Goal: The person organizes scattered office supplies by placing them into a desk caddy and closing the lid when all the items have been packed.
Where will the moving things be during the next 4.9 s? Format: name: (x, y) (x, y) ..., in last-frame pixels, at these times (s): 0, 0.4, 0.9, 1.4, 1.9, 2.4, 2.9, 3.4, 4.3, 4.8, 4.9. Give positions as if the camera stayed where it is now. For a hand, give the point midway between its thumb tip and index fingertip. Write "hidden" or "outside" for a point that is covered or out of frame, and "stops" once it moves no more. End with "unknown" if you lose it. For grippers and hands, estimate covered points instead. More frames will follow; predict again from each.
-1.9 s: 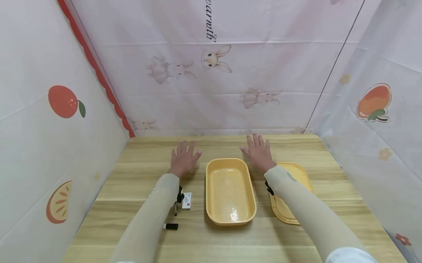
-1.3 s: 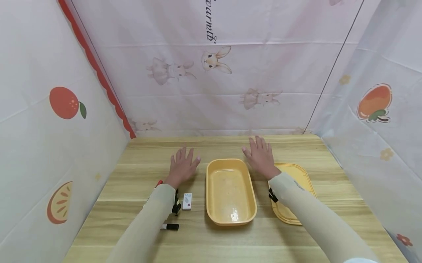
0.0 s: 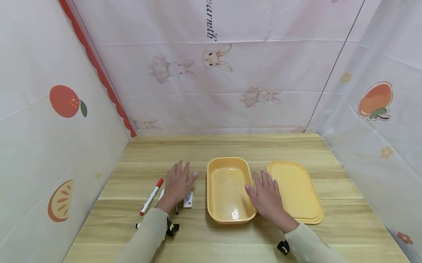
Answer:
red-capped white marker: (152, 197) (152, 197) (152, 197) (152, 197) (152, 197) (151, 200) (151, 200) (151, 199) (175, 181) (204, 178) (209, 177)
left hand: (190, 167) (183, 171) (171, 177) (153, 188) (148, 195) (148, 196) (149, 197) (148, 196) (173, 179) (202, 175) (206, 175)

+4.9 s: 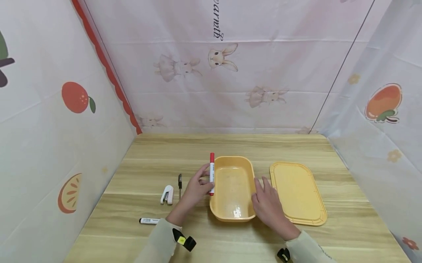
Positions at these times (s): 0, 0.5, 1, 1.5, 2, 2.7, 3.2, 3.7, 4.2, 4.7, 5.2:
red-capped white marker: (212, 174) (229, 176) (242, 182) (248, 188) stops
left hand: (209, 173) (228, 175) (241, 180) (248, 192) (248, 190) (243, 179) (235, 174) (222, 179) (200, 193) (172, 202) (162, 213)

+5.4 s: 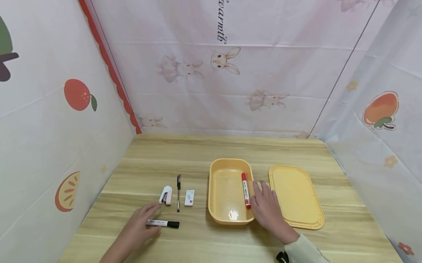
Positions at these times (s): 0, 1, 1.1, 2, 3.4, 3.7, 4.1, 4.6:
black-capped white marker: (158, 223) (161, 223) (161, 223) (169, 211) (214, 177) (222, 175) (234, 179) (242, 190)
left hand: (159, 215) (156, 224) (156, 224) (166, 210) (211, 175) (218, 173) (231, 178) (235, 187)

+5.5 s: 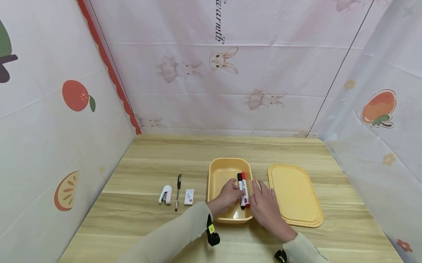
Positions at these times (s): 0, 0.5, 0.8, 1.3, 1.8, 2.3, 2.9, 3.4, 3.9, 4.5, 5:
thin black gel pen: (178, 193) (178, 193) (178, 193) (178, 193) (178, 193) (178, 193) (177, 183) (178, 184) (180, 183) (182, 180) (183, 175)
left hand: (237, 186) (238, 184) (237, 180) (229, 178) (202, 176) (181, 183) (179, 188) (180, 188) (182, 188) (180, 183) (180, 177)

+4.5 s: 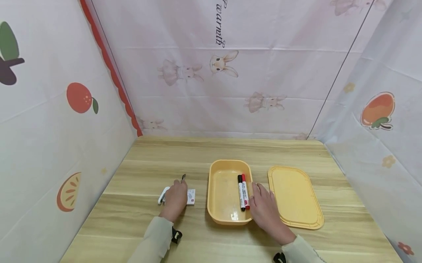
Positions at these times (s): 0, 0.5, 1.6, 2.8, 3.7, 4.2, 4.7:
thin black gel pen: (183, 180) (184, 176) (224, 178) (237, 189) stops
left hand: (180, 185) (180, 178) (222, 172) (236, 187) (238, 189) (234, 172) (230, 167)

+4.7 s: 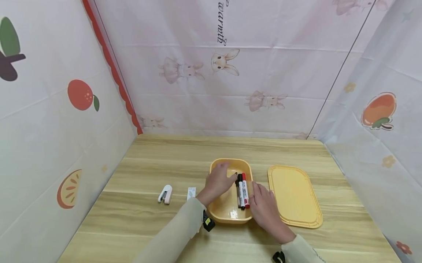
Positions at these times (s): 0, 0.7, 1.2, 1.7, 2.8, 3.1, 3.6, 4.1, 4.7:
small white and pink stapler: (166, 194) (166, 194) (166, 194) (166, 194) (164, 193) (165, 191) (181, 180) (202, 175) (219, 175)
left hand: (230, 166) (207, 162) (184, 173) (169, 187) (163, 192) (166, 191) (182, 182) (203, 174) (218, 174)

